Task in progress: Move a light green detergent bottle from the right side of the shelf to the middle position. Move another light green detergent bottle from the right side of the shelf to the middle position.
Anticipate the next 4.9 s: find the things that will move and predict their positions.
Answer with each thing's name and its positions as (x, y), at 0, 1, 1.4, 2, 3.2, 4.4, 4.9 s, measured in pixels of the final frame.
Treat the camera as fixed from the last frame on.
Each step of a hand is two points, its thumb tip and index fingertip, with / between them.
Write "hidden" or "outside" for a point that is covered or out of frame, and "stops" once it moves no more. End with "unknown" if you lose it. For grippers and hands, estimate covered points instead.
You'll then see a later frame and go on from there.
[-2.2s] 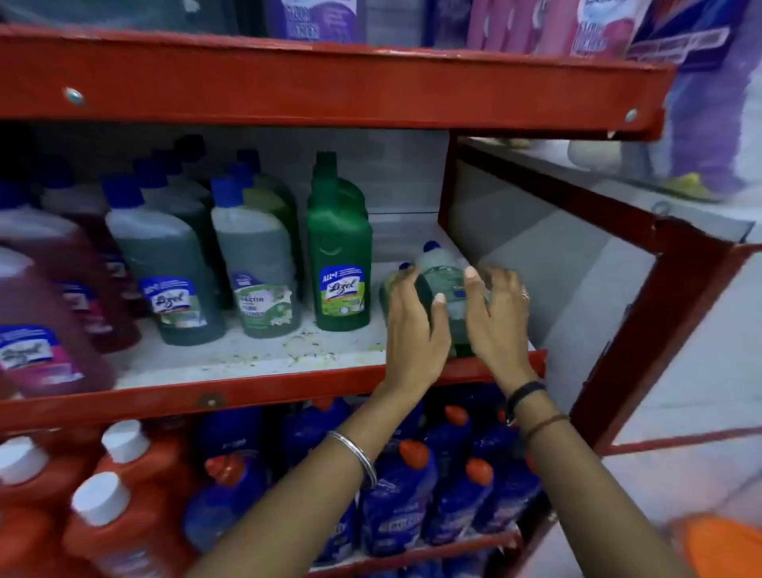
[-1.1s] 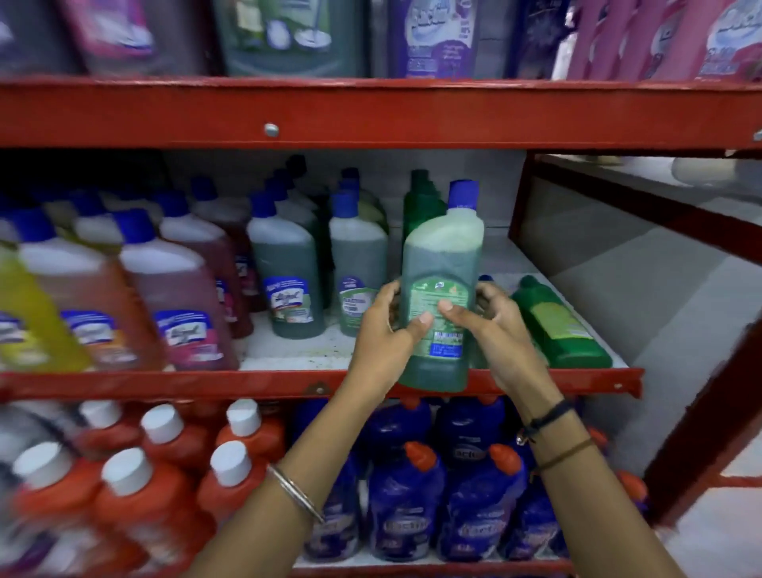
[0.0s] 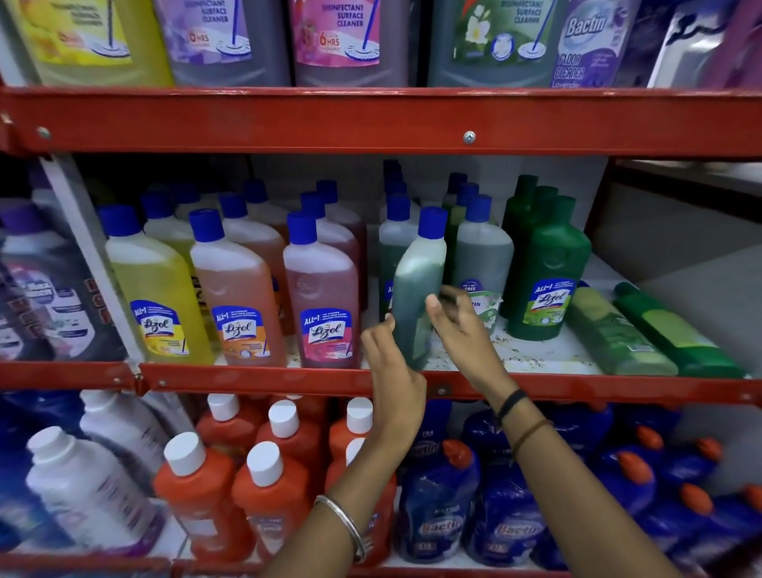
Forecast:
light green Bactin bottle with blue cap: (614, 334) (614, 334) (614, 334) (613, 327) (509, 280) (489, 293) (491, 284)
left hand: (393, 372)/(393, 322) (399, 356)/(369, 300) (473, 332)/(463, 284) (620, 324)/(589, 329) (501, 327)/(483, 286) (476, 358)/(458, 309) (516, 341)/(492, 292)
right hand: (421, 299)/(433, 288) (415, 319)/(411, 298) (485, 314)/(485, 305) (636, 325)/(641, 328) (514, 321)/(515, 283) (505, 306)/(502, 282) (518, 310)/(521, 298)

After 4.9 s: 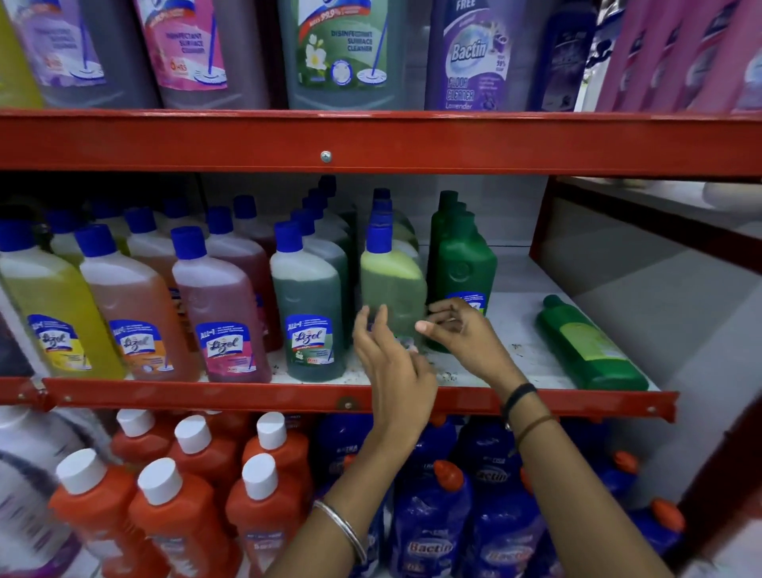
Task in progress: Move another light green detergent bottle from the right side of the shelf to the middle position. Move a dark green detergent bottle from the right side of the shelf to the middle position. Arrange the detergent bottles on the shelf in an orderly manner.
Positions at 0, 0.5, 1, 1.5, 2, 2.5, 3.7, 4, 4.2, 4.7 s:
dark green Lizol bottle with green cap: (589, 346) (580, 344) (549, 313) (480, 309) (494, 308) (476, 310) (480, 315) stops
left hand: (407, 354)/(384, 306) (553, 348)/(549, 346) (538, 335)/(521, 314) (465, 349)/(444, 311) (473, 383)/(474, 344) (448, 386)/(437, 325) (362, 362)/(355, 314) (377, 374)/(354, 305) (370, 377)/(352, 303) (345, 402)/(350, 332)
right hand: (416, 323)/(426, 311) (584, 329)/(599, 343) (555, 313)/(553, 309) (487, 329)/(502, 312) (465, 331)/(478, 326) (490, 330)/(482, 312) (466, 375)/(461, 352) (413, 381)/(425, 325) (411, 375)/(425, 324) (412, 388)/(419, 337)

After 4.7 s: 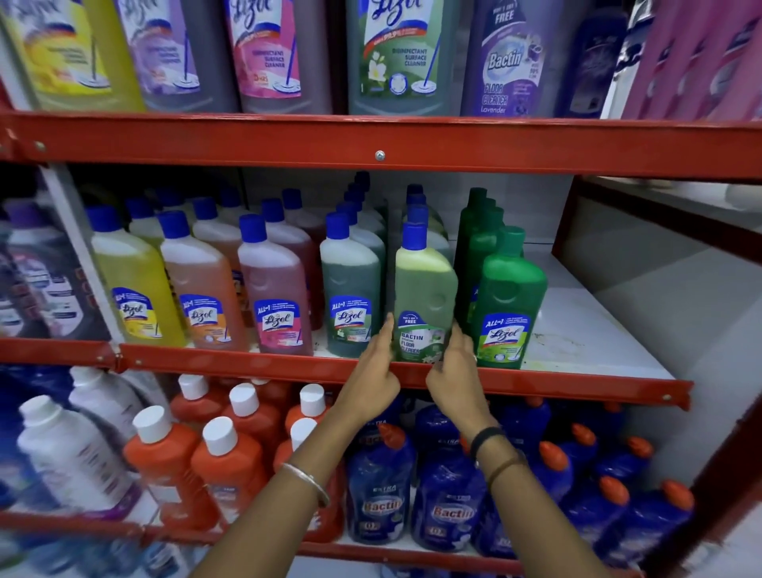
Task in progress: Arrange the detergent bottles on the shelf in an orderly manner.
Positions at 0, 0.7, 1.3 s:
left hand: (382, 375)/(388, 314) (345, 356)/(315, 296) (334, 373)/(310, 311)
right hand: (442, 365)/(450, 320) (365, 348)/(381, 306) (369, 361)/(380, 321)

